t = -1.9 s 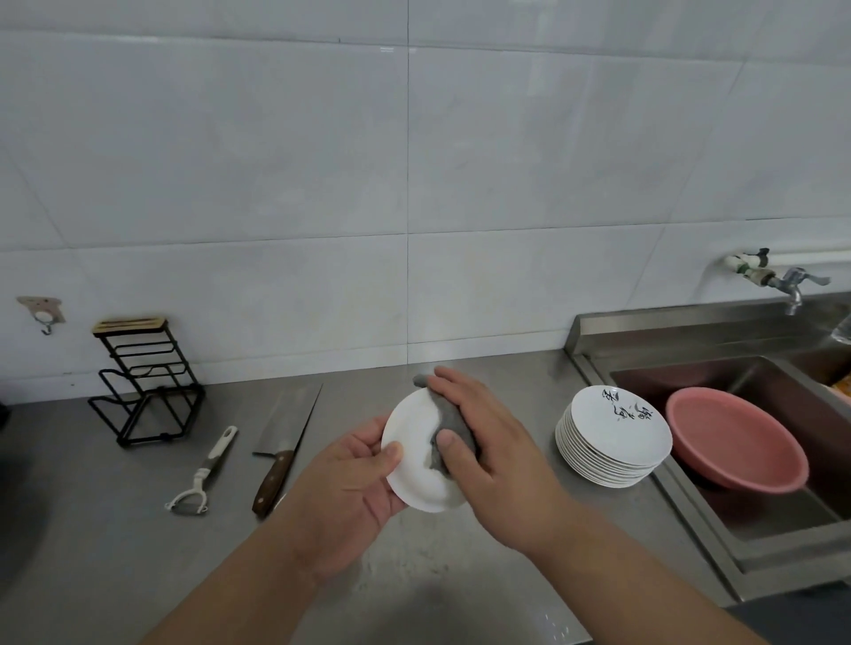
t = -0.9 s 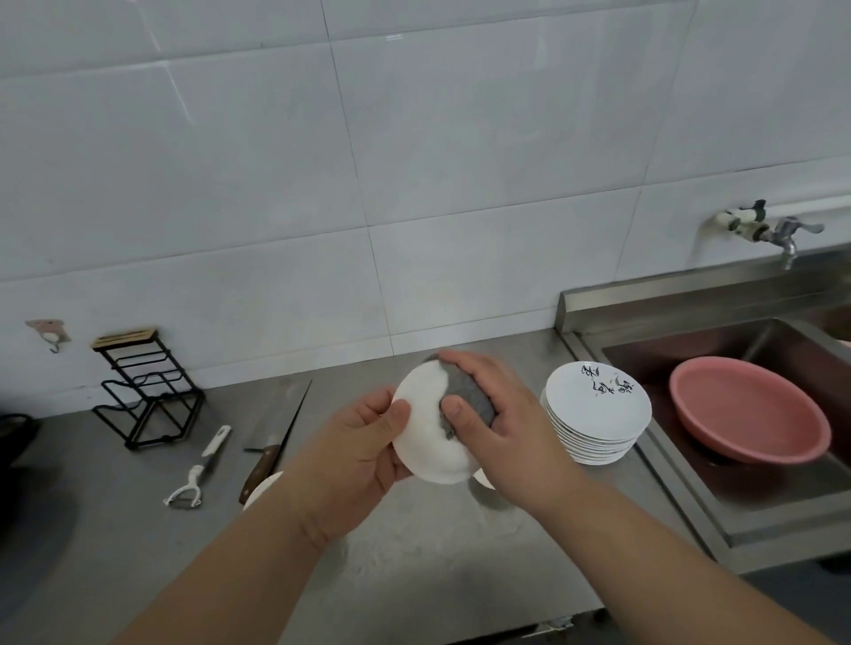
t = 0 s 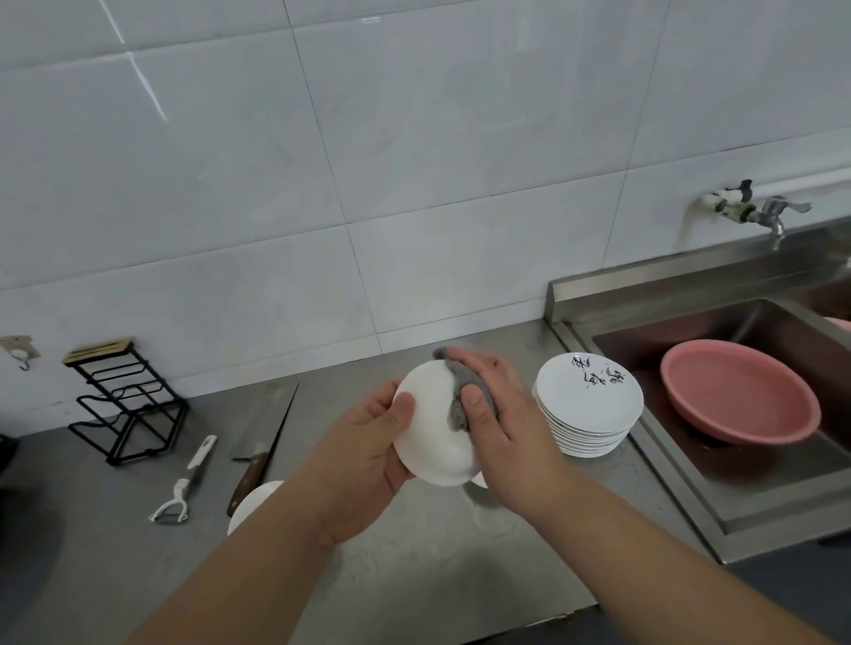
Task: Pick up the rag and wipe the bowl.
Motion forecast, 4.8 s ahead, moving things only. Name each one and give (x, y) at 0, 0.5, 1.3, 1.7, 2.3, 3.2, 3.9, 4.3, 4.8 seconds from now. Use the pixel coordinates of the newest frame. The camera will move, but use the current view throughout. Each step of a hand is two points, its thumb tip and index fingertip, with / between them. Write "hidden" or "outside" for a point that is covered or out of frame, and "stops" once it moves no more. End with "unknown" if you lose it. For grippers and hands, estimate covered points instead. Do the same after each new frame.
gray rag: (467, 386) (468, 374) (463, 449) (531, 521) (545, 548) (548, 508) (498, 472) (366, 500) (306, 514)
small white bowl: (437, 423) (438, 408) (424, 402) (459, 472) (502, 504) (492, 457) stops
left hand: (410, 387)/(439, 378) (415, 385)/(440, 368) (402, 403)/(421, 385) (425, 449)/(442, 447) (464, 474)/(480, 482) (463, 449)/(459, 450) (405, 472)/(397, 468) (261, 517)/(249, 505) (238, 534)/(232, 524)
right hand: (468, 384)/(450, 348) (480, 377)/(458, 340) (460, 436)/(465, 388) (515, 451)/(496, 477) (536, 497)/(534, 501) (520, 453)/(531, 473) (476, 469)/(492, 459) (340, 506)/(357, 485) (285, 520)/(300, 497)

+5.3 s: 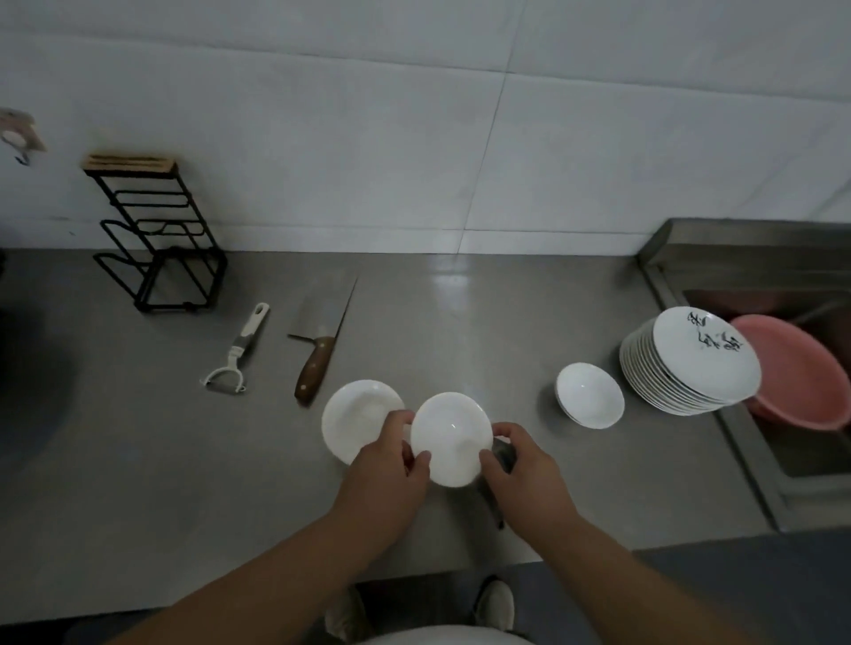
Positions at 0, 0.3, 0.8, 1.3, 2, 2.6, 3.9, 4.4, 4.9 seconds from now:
gray rag: (503, 459) (544, 477) (512, 457) (501, 455) (504, 462) (513, 457) (521, 457) (559, 536) (581, 419)
small white bowl: (451, 439) (500, 464) (496, 466) (493, 463) (495, 464) (501, 466) (513, 466) (515, 441) (543, 351)
left hand: (427, 448)/(415, 414) (479, 470)/(471, 446) (473, 467)/(467, 451) (469, 467)/(469, 448) (465, 460)/(467, 446) (473, 481)/(469, 474) (489, 446)/(490, 445) (479, 446)/(480, 447) (517, 355)/(503, 353)
right hand: (483, 451)/(488, 432) (528, 473)/(535, 457) (530, 460)/(522, 425) (482, 519)/(482, 453) (494, 516)/(500, 459) (500, 509)/(497, 461) (512, 517)/(504, 469) (529, 474)/(548, 510) (596, 347)/(578, 386)

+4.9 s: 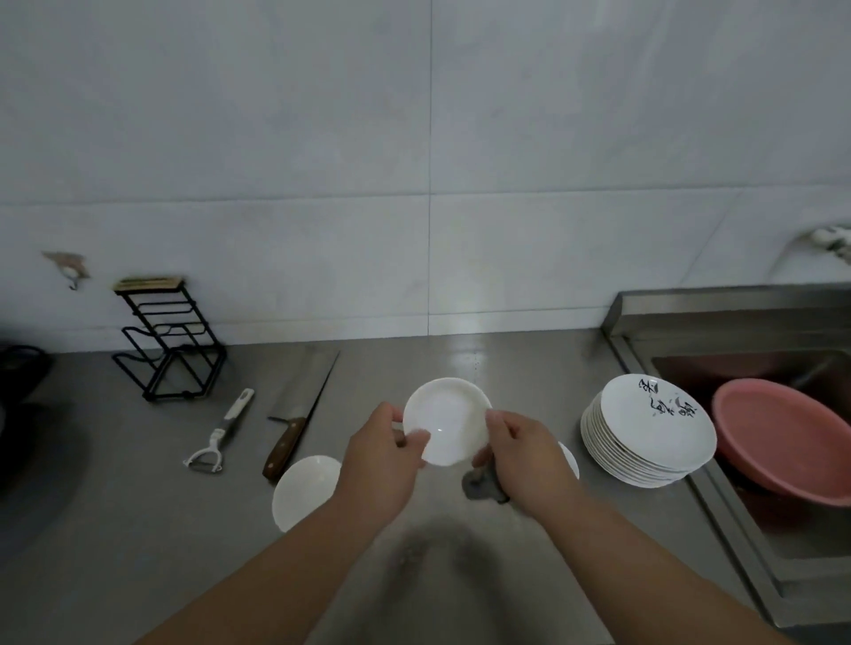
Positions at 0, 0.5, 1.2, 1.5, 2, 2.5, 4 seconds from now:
gray rag: (484, 484) (466, 433) (438, 347) (446, 328) (469, 322) (483, 319) (504, 351)
small white bowl: (447, 420) (419, 360) (411, 371) (420, 362) (443, 359) (447, 345) (466, 370)
left hand: (422, 424)/(411, 423) (382, 350)/(388, 338) (396, 356)/(412, 334) (403, 362)/(427, 326) (428, 328)/(467, 310) (433, 323)/(467, 304) (446, 358)/(471, 338)
right hand: (495, 415)/(482, 452) (469, 363)/(449, 344) (447, 358)/(439, 303) (446, 334)/(439, 284) (492, 323)/(470, 285) (485, 326)/(481, 275) (518, 351)/(493, 318)

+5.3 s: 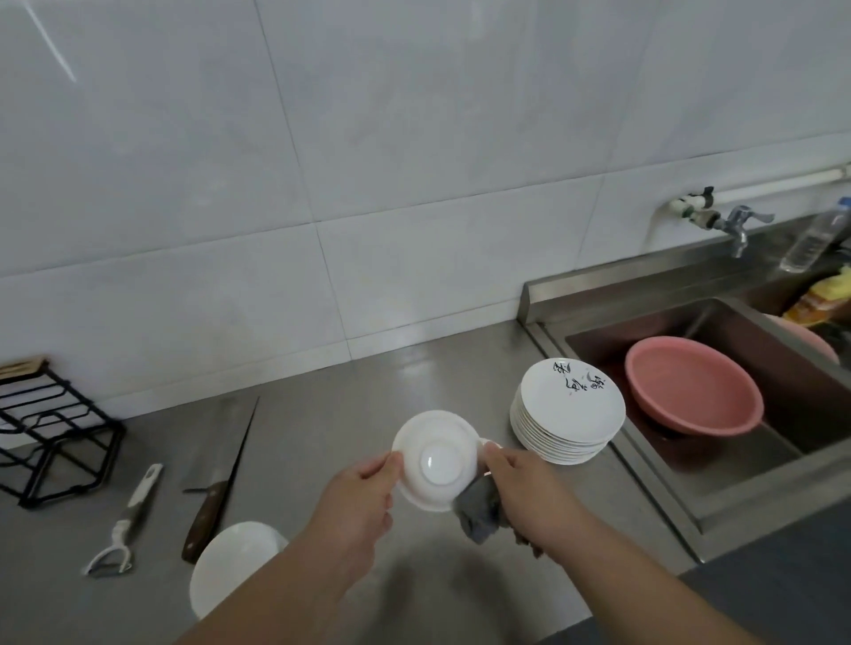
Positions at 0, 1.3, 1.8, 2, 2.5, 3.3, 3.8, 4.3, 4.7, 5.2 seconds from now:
gray rag: (480, 507) (512, 502) (491, 481) (422, 506) (286, 574) (390, 576) (438, 603) (382, 587) (379, 577) (376, 581)
small white bowl: (437, 460) (480, 467) stops
small white bowl: (235, 568) (235, 568) (235, 568) (235, 568) (216, 578) (323, 567) (386, 584) (372, 584) stops
left hand: (397, 458)/(404, 459) (463, 472)/(452, 457) (410, 487)/(396, 473) (322, 508)/(313, 497) (211, 590)/(187, 564) (313, 580)/(299, 538) (373, 600)/(363, 563) (364, 600)/(361, 571) (359, 598)/(364, 565) (357, 585)/(367, 555)
right hand: (488, 440)/(479, 484) (511, 472)/(500, 456) (474, 470)/(479, 449) (405, 484)/(412, 460) (259, 571)/(273, 520) (366, 574)/(377, 534) (419, 596)/(426, 557) (396, 613)/(397, 567) outside/(381, 590) outside/(365, 588)

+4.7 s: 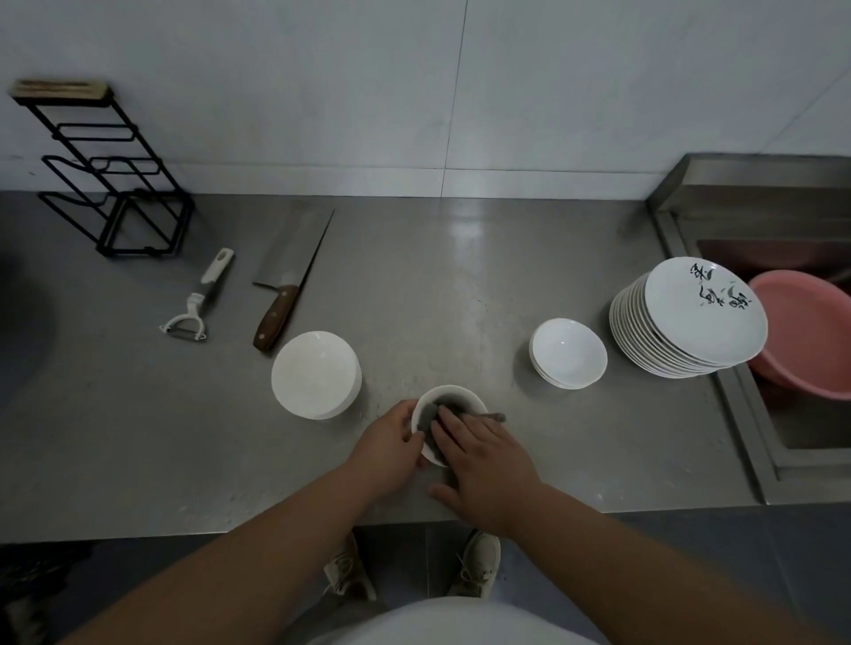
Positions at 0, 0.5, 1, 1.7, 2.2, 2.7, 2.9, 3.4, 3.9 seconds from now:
gray rag: (443, 419) (443, 422) (456, 424) (465, 422) (471, 418) (474, 419) (474, 416) (480, 418) (483, 445)
small white bowl: (448, 423) (449, 423) (451, 427) (462, 426) (466, 420) (470, 421) (471, 421) (478, 419) (477, 406)
left hand: (421, 430)/(429, 404) (420, 419)/(432, 396) (422, 431)/(429, 417) (429, 414)/(425, 405) (438, 423)/(432, 417) (440, 432)/(437, 430) (446, 397)/(445, 401) (446, 400)/(448, 400) (445, 414)/(442, 409)
right hand: (428, 485)/(440, 429) (420, 499)/(428, 423) (443, 481)/(454, 432) (447, 483)/(457, 434) (454, 471)/(460, 421) (459, 463)/(458, 417) (461, 466)/(458, 420) (466, 467)/(466, 422) (478, 424)/(486, 450)

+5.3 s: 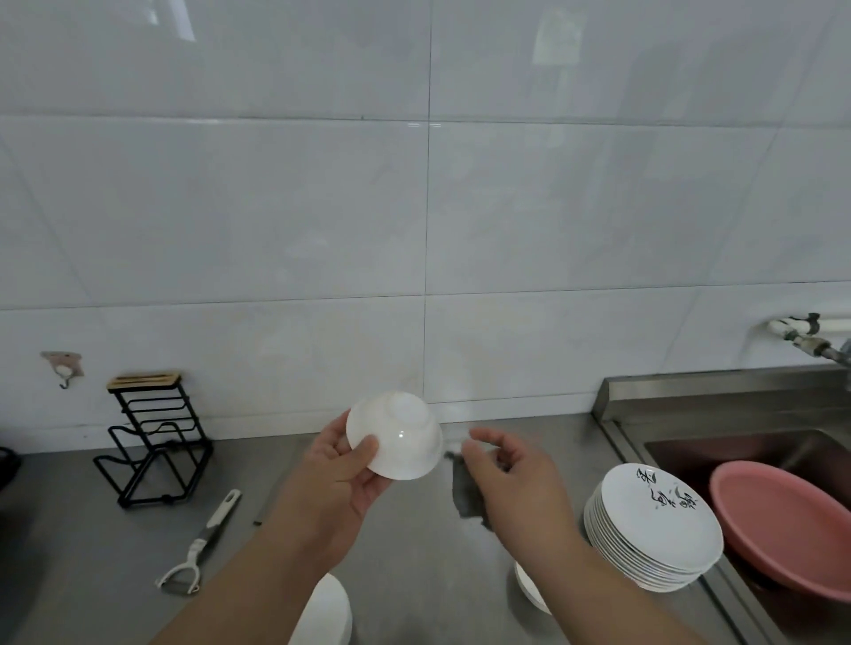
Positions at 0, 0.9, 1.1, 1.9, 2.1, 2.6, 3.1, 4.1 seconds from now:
gray rag: (468, 488) (454, 424) (472, 415) (475, 434) (484, 446) (477, 458) (474, 458) (492, 474)
small white bowl: (395, 435) (435, 456) (449, 457) (448, 469) (451, 479) (456, 509) (454, 506) (460, 480)
left hand: (376, 443)/(370, 410) (415, 458)/(440, 423) (435, 476)/(452, 430) (430, 455)/(457, 427) (432, 486)/(456, 445) (442, 509)/(458, 468) (430, 476)/(457, 456) (450, 478)/(468, 451)
right hand: (465, 441)/(466, 434) (466, 432)/(448, 388) (483, 425)/(467, 387) (488, 448)/(473, 403) (493, 458)/(481, 411) (496, 468)/(470, 437) (487, 464)/(470, 434) (501, 492)/(513, 445)

